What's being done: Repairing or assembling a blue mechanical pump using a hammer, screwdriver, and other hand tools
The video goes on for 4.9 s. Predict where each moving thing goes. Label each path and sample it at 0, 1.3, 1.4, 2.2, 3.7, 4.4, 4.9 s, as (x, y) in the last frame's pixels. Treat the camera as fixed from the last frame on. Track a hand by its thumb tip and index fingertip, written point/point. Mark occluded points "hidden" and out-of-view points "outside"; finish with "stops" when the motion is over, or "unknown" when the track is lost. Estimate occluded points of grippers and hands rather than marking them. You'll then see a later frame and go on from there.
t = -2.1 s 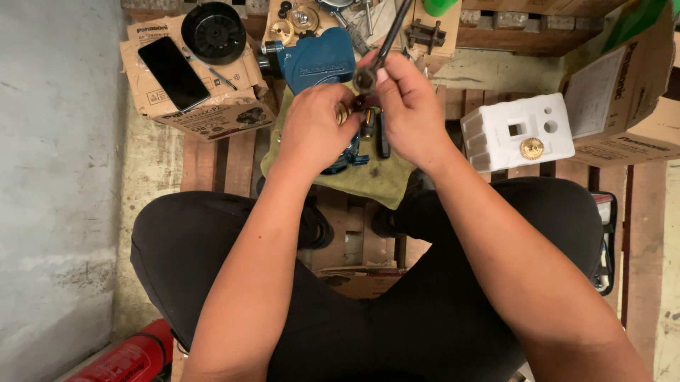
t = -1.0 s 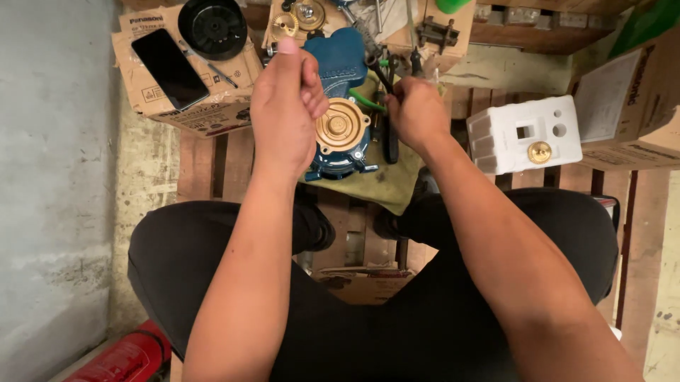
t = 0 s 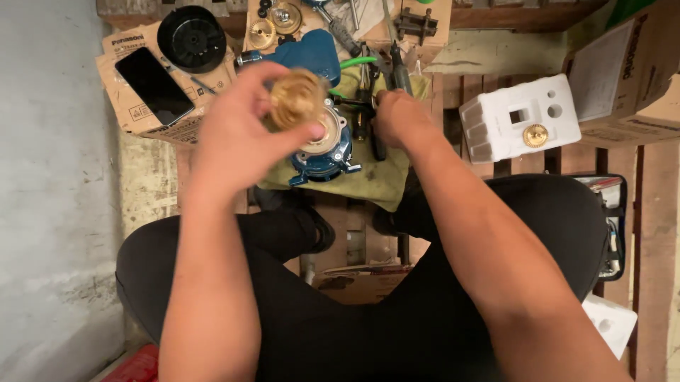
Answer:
round brass pump cover: (296, 100) (281, 65) (279, 64) (235, 72) (276, 68) stops
toothed brass impeller: (534, 136) (537, 138) (535, 141) (385, 112) (310, 132) (312, 139) (313, 128)
left hand: (324, 132)/(301, 82) (300, 101)/(275, 39) (299, 102)/(271, 31) (251, 74)/(240, 28) (279, 128)/(299, 125) (280, 133)/(292, 130) (304, 124)/(284, 130)
right hand: (388, 119)/(384, 108) (539, 138)/(540, 132) (537, 140)/(544, 141) (397, 117)/(372, 111) (320, 136)/(314, 115) (321, 144)/(312, 123) (331, 128)/(343, 106)

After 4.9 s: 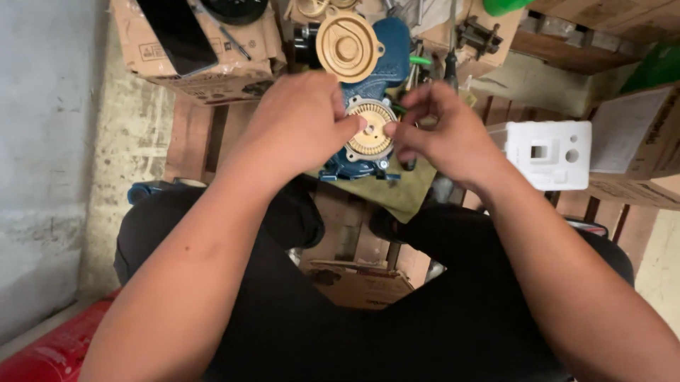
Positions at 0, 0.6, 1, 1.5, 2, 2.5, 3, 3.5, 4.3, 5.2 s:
black Y-shaped socket wrench: (410, 114) (410, 114) (410, 114) (410, 114) (410, 114) (410, 114) (410, 114) (453, 67) (395, 85) (353, 127)
round brass pump cover: (347, 48) (347, 48) (347, 48) (347, 48) (440, 15) (446, 113) (435, 114) stops
left hand: (364, 123)/(339, 123) (355, 130)/(323, 136) (357, 133)/(325, 136) (349, 112)/(318, 129) (296, 86)/(326, 79) (334, 74)/(363, 97) (339, 84)/(375, 76) (334, 79)/(355, 91) (366, 134)/(362, 143) (385, 141)/(364, 134)
right hand: (388, 132)/(403, 110) (382, 133)/(388, 125) (381, 130)/(390, 125) (381, 58)/(396, 11) (466, 2)/outside (462, 100)/(462, 97) (433, 99)/(426, 90) (449, 60)/(447, 75) (398, 73)/(408, 106) unknown

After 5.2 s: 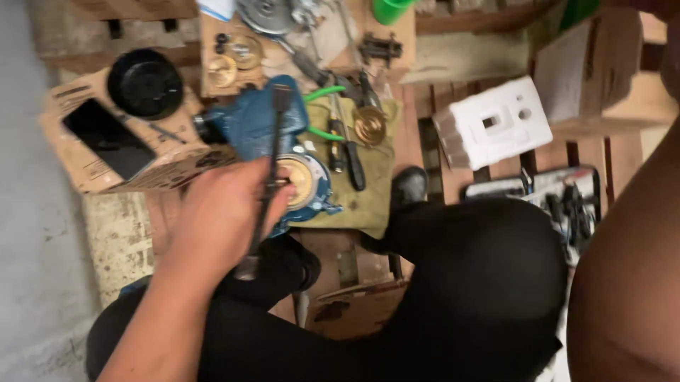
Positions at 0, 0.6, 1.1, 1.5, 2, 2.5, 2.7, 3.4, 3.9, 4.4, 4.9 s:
black Y-shaped socket wrench: (268, 183) (181, 176) (244, 187) (264, 185) (277, 178) (268, 169) (277, 173) (276, 164) (274, 183) (272, 171) (276, 179)
claw hammer with wrapped handle: hidden (523, 264) (516, 266) (583, 243) (378, 201) (383, 182) (365, 196) (413, 182) (376, 189) (416, 176) (372, 185)
left hand: (293, 190)/(274, 190) (196, 184)/(204, 170) (266, 200)/(267, 179) (291, 197)/(286, 183) (283, 192)/(275, 188) (271, 194)/(253, 220) (265, 196)/(279, 196) (259, 195)/(256, 215) (281, 199)/(258, 212) (280, 191)/(263, 216) (281, 194)/(263, 209)

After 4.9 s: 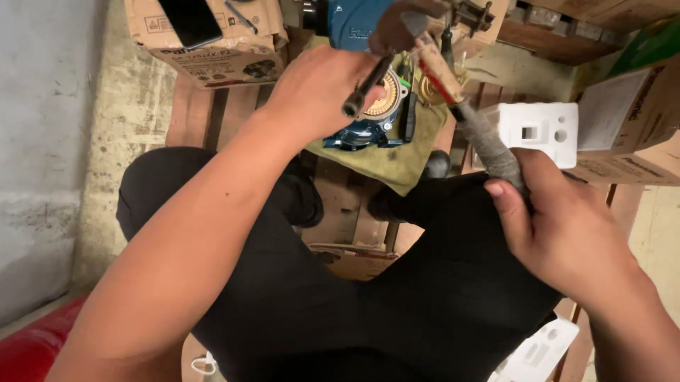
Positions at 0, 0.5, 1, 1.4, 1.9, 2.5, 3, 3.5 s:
black Y-shaped socket wrench: (380, 69) (389, 69) (402, 108) (428, 35) (455, 11) (374, 21) hidden hidden
claw hammer with wrapped handle: (462, 111) (514, 106) (637, 74) (526, 47) (592, 23) (532, 24) (447, 119) (451, 131)
left hand: (380, 86)/(357, 94) (371, 83)/(382, 65) (390, 103)/(405, 93) (384, 22)/(387, 9) (404, 47)/(402, 29) (378, 42)/(382, 48) outside/(247, 16) (263, 59)/(250, 84)
right hand: (498, 190)/(514, 169) (521, 194)/(536, 169) (610, 173)/(602, 179) (470, 93)/(491, 88) (532, 37)/(560, 28) (475, 80)/(501, 55) (462, 194)/(480, 187) (457, 199)/(474, 196)

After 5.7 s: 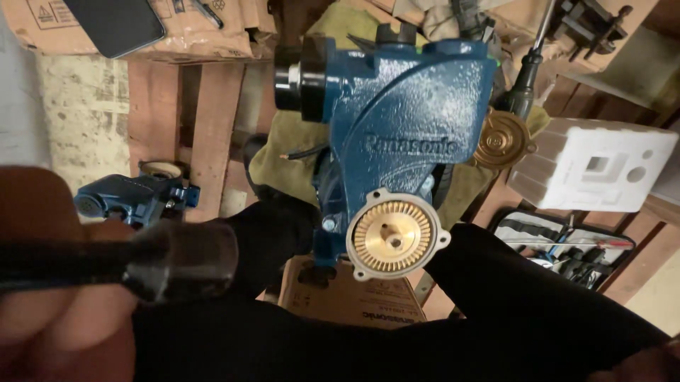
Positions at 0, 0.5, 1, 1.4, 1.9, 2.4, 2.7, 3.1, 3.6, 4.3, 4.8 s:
black Y-shaped socket wrench: (117, 265) (111, 286) (227, 194) (263, 49) (407, 91) (414, 110) (416, 110) (425, 112) (436, 101) (439, 114) (434, 113)
claw hammer with wrapped handle: hidden hidden hidden (523, 288) (596, 332) (566, 321) (588, 377) (610, 380) (671, 366) (556, 308) (652, 377)
left hand: (274, 8)/(293, 35) (249, 70)/(260, 83) outside/(330, 55) (140, 187)/(253, 208) (397, 282)/(396, 255) (398, 287)/(398, 270) (415, 269)/(364, 273) (417, 277)/(375, 273) (421, 266)/(375, 268) (414, 289)/(386, 268) (416, 265)/(372, 258)

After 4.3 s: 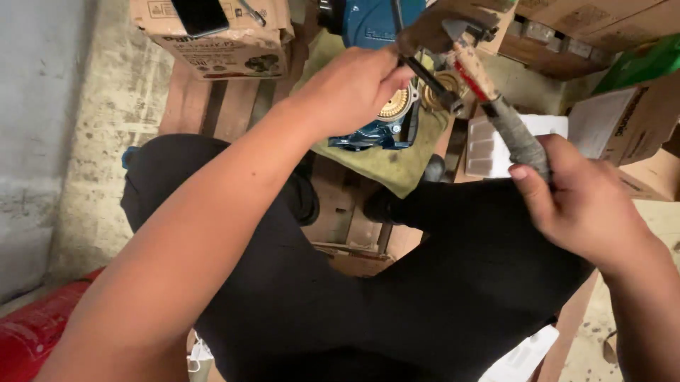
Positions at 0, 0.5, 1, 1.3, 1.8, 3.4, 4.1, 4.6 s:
black Y-shaped socket wrench: (409, 58) (406, 61) (414, 53) (400, 48) outside hidden (551, 258) (551, 258)
claw hammer with wrapped handle: (493, 106) (550, 122) (581, 94) (576, 74) (625, 66) outside (589, 284) (542, 285)
left hand: (411, 75)/(392, 87) (410, 74)/(383, 91) (410, 78)/(388, 90) (405, 63)/(391, 78) outside unknown
right hand: (529, 177)/(540, 169) (540, 166)/(560, 159) (569, 158)/(567, 165) (571, 147)/(562, 146) (605, 140)/(583, 140) outside/(676, 251) (554, 280)/(565, 286) (514, 276)/(516, 276)

